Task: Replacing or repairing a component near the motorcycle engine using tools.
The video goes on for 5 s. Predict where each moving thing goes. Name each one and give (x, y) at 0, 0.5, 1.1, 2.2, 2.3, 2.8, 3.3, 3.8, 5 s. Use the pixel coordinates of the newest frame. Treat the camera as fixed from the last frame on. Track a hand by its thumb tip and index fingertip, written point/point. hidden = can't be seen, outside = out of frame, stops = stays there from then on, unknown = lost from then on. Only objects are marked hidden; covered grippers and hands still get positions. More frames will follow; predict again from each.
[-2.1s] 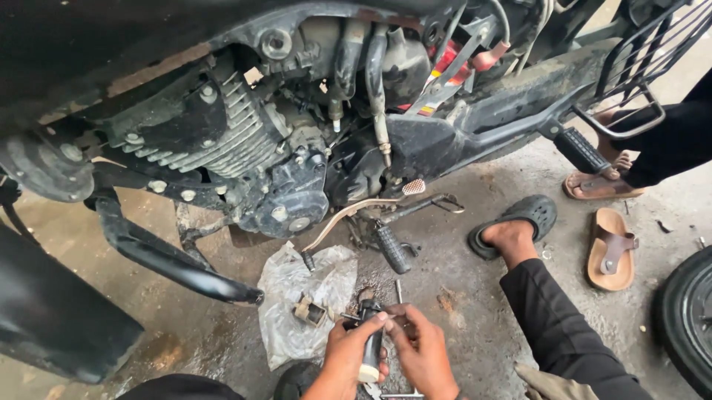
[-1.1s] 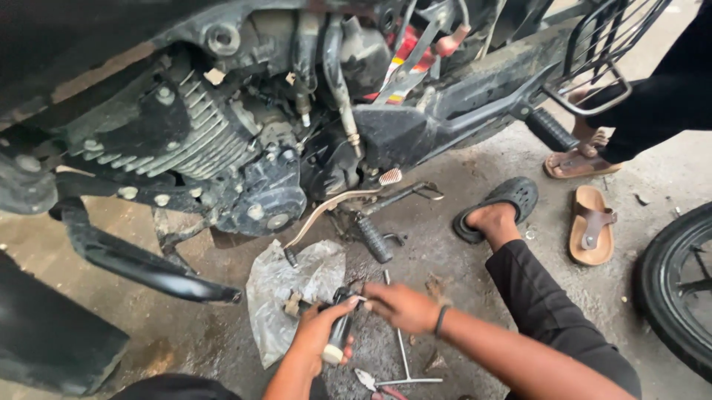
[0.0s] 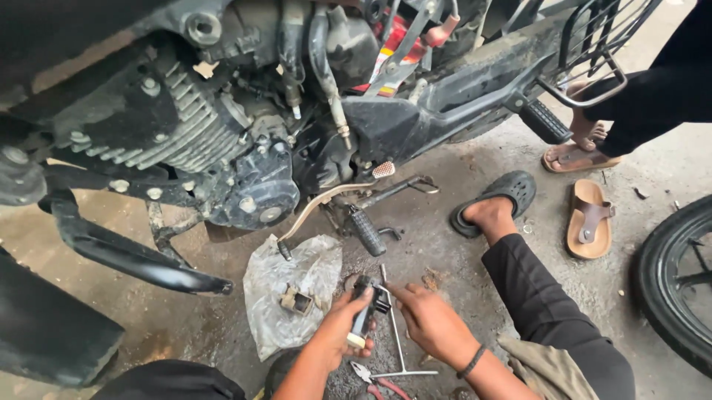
black cylindrical fuel filter housing: (363, 312) (363, 312) (363, 316) (364, 324) (364, 328) (369, 326) (369, 318) (370, 315) (370, 323)
red-handled screwdriver: (385, 288) (379, 293) (381, 299) (383, 310) (385, 311) (397, 297) (381, 300) (383, 302) (375, 303)
left hand: (370, 292)/(372, 297) (370, 289)/(373, 300) (371, 294)/(374, 309) (367, 303)/(367, 309) (366, 303)/(372, 313) (373, 303)/(389, 321) (361, 292)/(378, 314) (360, 293)/(365, 291) (359, 301)/(363, 301)
right hand: (402, 304)/(388, 278) (390, 312)/(381, 295) (388, 311)/(380, 298) (387, 311)/(383, 309) (388, 315)/(384, 310) (388, 305)/(376, 291) (398, 315)/(387, 302) (391, 308)/(384, 299) (382, 301)/(385, 298)

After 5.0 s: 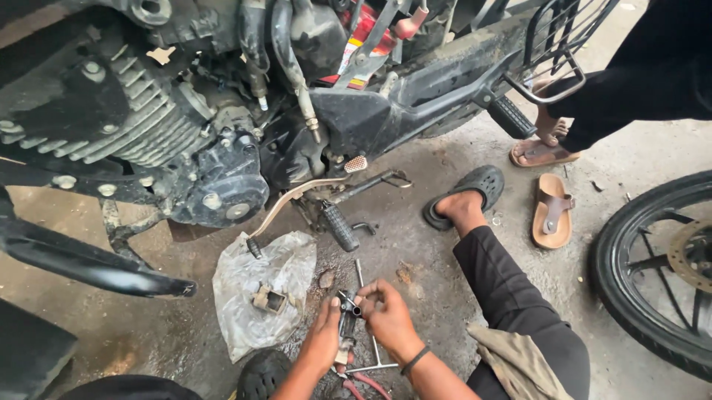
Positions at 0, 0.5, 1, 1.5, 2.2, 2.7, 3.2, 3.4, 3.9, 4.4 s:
black cylindrical fuel filter housing: (347, 320) (349, 316) (348, 311) (345, 311) (318, 286) (351, 314) (347, 310) (346, 309) stops
red-handled screwdriver: (352, 300) (376, 308) (363, 297) (380, 304) (401, 313) (378, 287) (364, 286) (362, 285) hidden hidden
left hand: (335, 298)/(340, 299) (342, 297)/(335, 293) (344, 298)/(334, 293) (334, 288)/(336, 292) (297, 265)/(323, 285) (333, 284)/(365, 315) (357, 297)/(343, 288) (357, 298)/(341, 286) (350, 318)/(332, 285) (348, 314)/(339, 298)
right hand: (358, 298)/(362, 295) (364, 295)/(368, 295) (366, 304)/(367, 293) (370, 319)/(370, 284) (406, 333)/(399, 303) (369, 298)/(357, 283) (379, 308)/(365, 281) (383, 310)/(364, 282) (381, 304)/(363, 290) (368, 305)/(355, 286)

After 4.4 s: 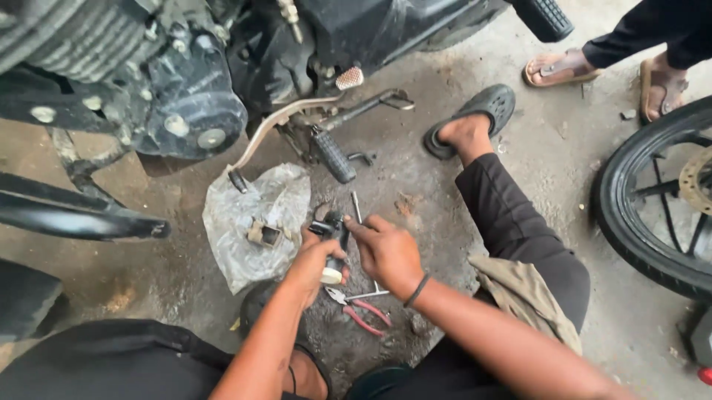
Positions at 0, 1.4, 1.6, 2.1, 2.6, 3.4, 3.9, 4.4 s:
black cylindrical fuel filter housing: (333, 244) (337, 239) (351, 238) (355, 251) (358, 263) (352, 259) (352, 273) (355, 271)
red-handled screwdriver: hidden (389, 223) (391, 238) (396, 248) (384, 254) (368, 244) (350, 240) (357, 240)
left hand: (340, 250)/(330, 234) (332, 261)/(327, 219) (333, 258)/(341, 223) (347, 268)/(348, 229) (340, 275)/(349, 238) (346, 277)/(344, 261) (351, 289)/(342, 284) (349, 286)/(343, 276)
right hand: (360, 240)/(346, 220) (376, 232)/(370, 231) (369, 247)/(362, 229) (374, 276)/(362, 230) (370, 291)/(365, 242) (362, 252)/(358, 250) (338, 253)/(349, 259) (350, 250)/(355, 257)

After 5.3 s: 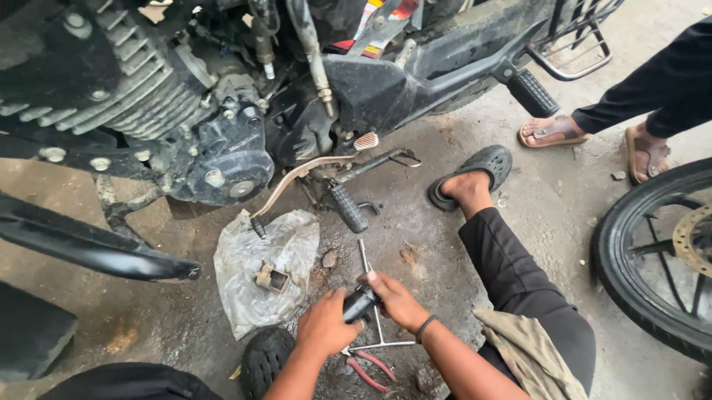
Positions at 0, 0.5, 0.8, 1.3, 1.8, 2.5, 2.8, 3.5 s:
black cylindrical fuel filter housing: (357, 304) (347, 296) (345, 297) (334, 298) (336, 300) (332, 292) stops
red-handled screwdriver: (369, 270) (365, 289) hidden hidden hidden hidden hidden (350, 282)
left hand: (362, 325)/(343, 297) (348, 321)/(329, 277) (340, 322)/(334, 283) (334, 320)/(326, 301) (334, 319)/(327, 306) (335, 305)/(324, 296) (335, 308)/(324, 299) (329, 316)/(322, 300)
right hand: (372, 276)/(360, 284) (377, 306)/(369, 290) (375, 302)/(361, 288) (365, 307)/(348, 292) (365, 307)/(352, 296) (349, 300)/(345, 288) (346, 295)/(343, 286) (345, 286)/(340, 283)

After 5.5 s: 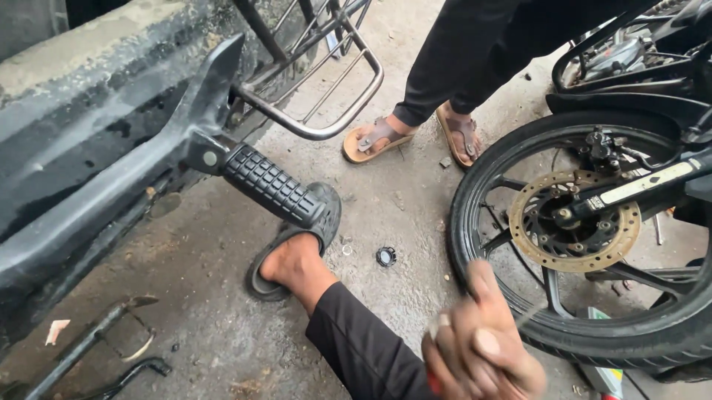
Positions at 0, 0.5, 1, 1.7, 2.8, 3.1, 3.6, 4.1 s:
small round black cap: (386, 257) (399, 258) (324, 342) hidden hidden hidden hidden hidden
right hand: (472, 320)/(474, 277) (392, 274)/(398, 244) (312, 366)/(311, 335) outside outside outside outside outside

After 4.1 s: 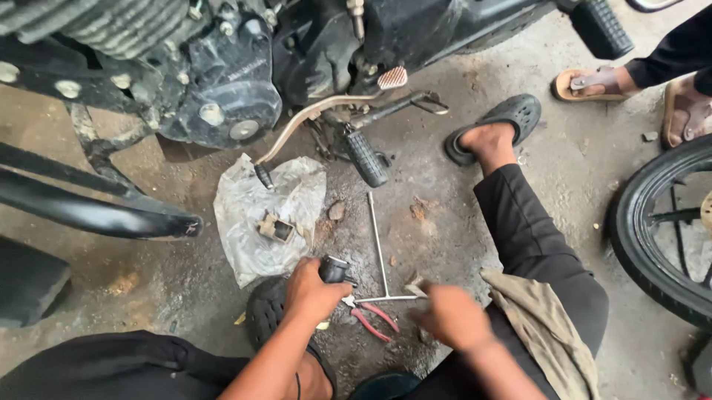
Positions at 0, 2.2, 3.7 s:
black cylindrical fuel filter housing: (334, 271) (359, 252) (349, 233)
red-handled pliers: (365, 313) hidden (285, 266)
left hand: (348, 289)/(328, 272) (375, 256)/(378, 239) (362, 239)/(331, 224)
right hand: (414, 314)/(425, 293) (710, 122)/outside unknown

